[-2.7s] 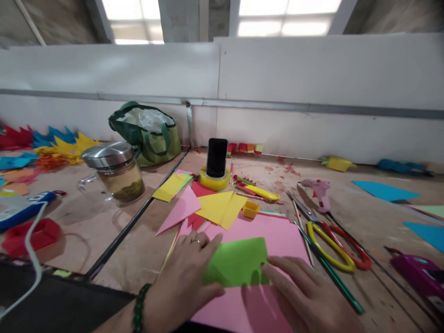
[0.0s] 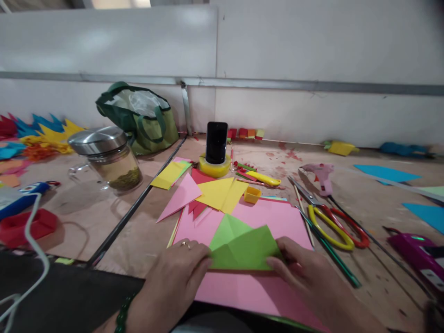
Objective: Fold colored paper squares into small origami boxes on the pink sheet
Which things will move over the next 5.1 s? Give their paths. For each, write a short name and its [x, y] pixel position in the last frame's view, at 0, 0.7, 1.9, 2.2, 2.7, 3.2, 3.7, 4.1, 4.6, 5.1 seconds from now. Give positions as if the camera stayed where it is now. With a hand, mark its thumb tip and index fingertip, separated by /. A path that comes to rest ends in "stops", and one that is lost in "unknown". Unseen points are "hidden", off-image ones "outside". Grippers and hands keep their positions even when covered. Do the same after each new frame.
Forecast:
green paper square: [243, 248] [233, 257] [242, 255] [240, 253] [241, 252] [239, 254] [244, 252] [249, 249] [240, 248] [235, 239]
left hand: [205, 260]/[208, 269] [216, 232]/[219, 233] [234, 237]/[234, 219] [238, 223]/[237, 228] [236, 223]/[237, 228] [238, 224]/[240, 228] [230, 226]/[239, 221] [240, 282]/[245, 266] [242, 313]/[241, 269] [235, 316]/[237, 275]
right hand: [271, 257]/[274, 266] [245, 232]/[252, 237] [246, 240]/[246, 236] [242, 237]/[248, 237] [241, 227]/[249, 237] [242, 230]/[249, 237] [242, 229]/[247, 237] [243, 228]/[245, 235] [244, 228]/[247, 234] [242, 288]/[240, 290]

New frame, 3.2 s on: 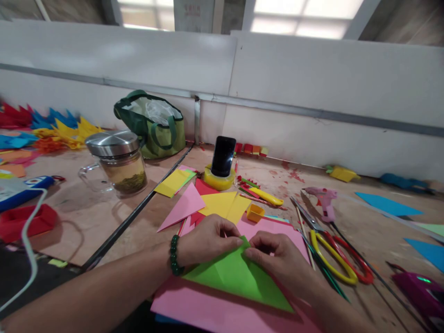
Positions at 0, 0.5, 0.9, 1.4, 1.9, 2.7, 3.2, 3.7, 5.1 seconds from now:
green paper square: [240, 276] [244, 274] [250, 271] [240, 269] [235, 258] [236, 270] [237, 272] [238, 273] [235, 285]
left hand: [241, 243]/[242, 247] [231, 244]/[241, 239] [239, 309]/[244, 289] outside/[240, 293] outside/[236, 300] [187, 316]/[200, 280] [167, 313]/[193, 281] [199, 304]/[213, 269] [206, 324]/[219, 317]
right hand: [244, 250]/[250, 259] [244, 248]/[247, 258] [244, 248]/[245, 255] [245, 247]/[247, 254] [240, 315]/[237, 317] outside outside [293, 312]/[268, 304] [268, 306]/[262, 307]

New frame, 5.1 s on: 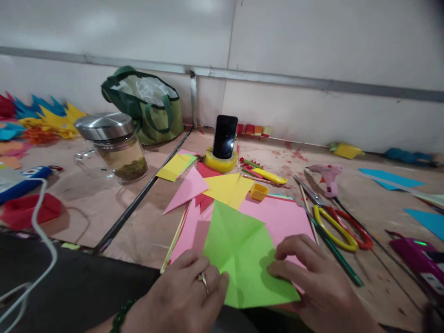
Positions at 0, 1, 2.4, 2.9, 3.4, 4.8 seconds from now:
green paper square: [244, 256] [250, 240] [249, 257] [247, 261] [242, 253] [244, 246]
left hand: [220, 290]/[231, 284] [221, 234]/[211, 239] [229, 230]/[219, 239] [229, 232]/[220, 245] [217, 229]/[210, 244] [219, 243]/[222, 249]
right hand: [277, 273]/[271, 273] [273, 249]/[268, 220] [258, 237]/[263, 252] [258, 242]/[261, 253] [268, 246]/[277, 250] [256, 233]/[244, 235]

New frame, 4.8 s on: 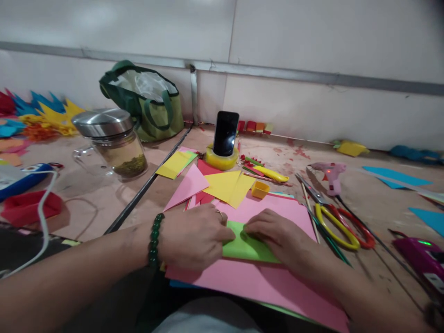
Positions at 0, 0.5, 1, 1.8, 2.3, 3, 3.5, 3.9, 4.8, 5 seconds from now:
green paper square: [244, 244] [238, 237] [243, 239] [241, 243] [236, 238] [238, 247] [236, 249] [239, 250] [240, 243] [243, 238]
left hand: [219, 241]/[222, 247] [215, 257]/[218, 268] [207, 259]/[210, 271] [205, 286]/[226, 267] [190, 292]/[211, 261] [194, 273]/[201, 270] [209, 254]/[209, 202] [211, 269]/[224, 268] [198, 247]/[201, 259] [203, 238]/[195, 246]
right hand: [257, 232]/[245, 234] [250, 264]/[235, 270] [258, 279]/[258, 288] [298, 279]/[276, 282] [253, 281]/[246, 282] [296, 266]/[279, 272] [258, 236]/[253, 234] [287, 279]/[273, 277] [281, 270]/[270, 269] [279, 257]/[276, 234]

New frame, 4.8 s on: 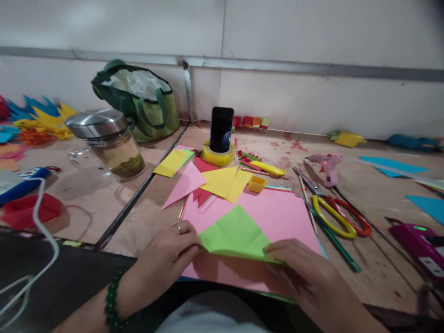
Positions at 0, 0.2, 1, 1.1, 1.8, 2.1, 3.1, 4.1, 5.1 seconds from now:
green paper square: [237, 236] [240, 231] [239, 235] [239, 236] [232, 229] [238, 246] [242, 251] [248, 224] [244, 227]
left hand: [196, 242]/[200, 253] [201, 233]/[194, 241] [169, 248]/[197, 245] [168, 242]/[188, 244] [215, 253]/[224, 260] [215, 270]/[225, 270] [202, 250]/[219, 250] [214, 229]/[213, 223] [193, 245]/[209, 245]
right hand: [278, 259]/[267, 259] [276, 248]/[273, 226] [314, 274]/[284, 269] [319, 273]/[286, 269] [291, 263]/[297, 242] [274, 264]/[261, 260] [295, 263]/[269, 261] [273, 235]/[277, 202] [297, 260]/[276, 258]

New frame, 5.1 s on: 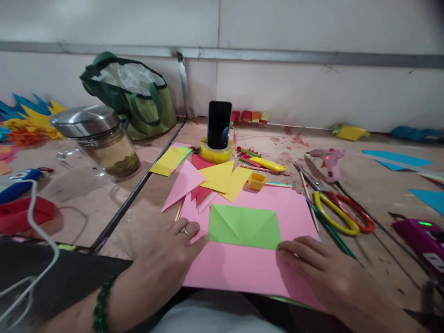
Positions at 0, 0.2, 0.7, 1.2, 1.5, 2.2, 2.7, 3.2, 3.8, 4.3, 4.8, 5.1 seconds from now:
green paper square: [243, 227] [244, 227] [244, 242] [251, 258] [240, 232] [238, 231] [238, 232] [231, 238] [241, 243] [247, 223] [248, 226] [242, 220]
left hand: [191, 246]/[208, 245] [206, 238]/[212, 217] [236, 275]/[251, 273] [206, 256]/[224, 254] [203, 246]/[206, 256] [201, 258]/[224, 249] [210, 249]/[213, 211] [230, 279]/[242, 265] [201, 242]/[220, 241] [210, 221]/[205, 222] [211, 220]/[218, 212] [207, 220]/[218, 204]
right hand: [299, 260]/[277, 258] [302, 258]/[278, 257] [298, 268]/[287, 255] [281, 261]/[268, 253] [280, 248]/[266, 240] [283, 261]/[265, 258] [311, 258]/[284, 256] [281, 268]/[268, 260] [298, 269]/[273, 259] [287, 250]/[279, 223] [275, 249]/[266, 224] [271, 257]/[251, 246]

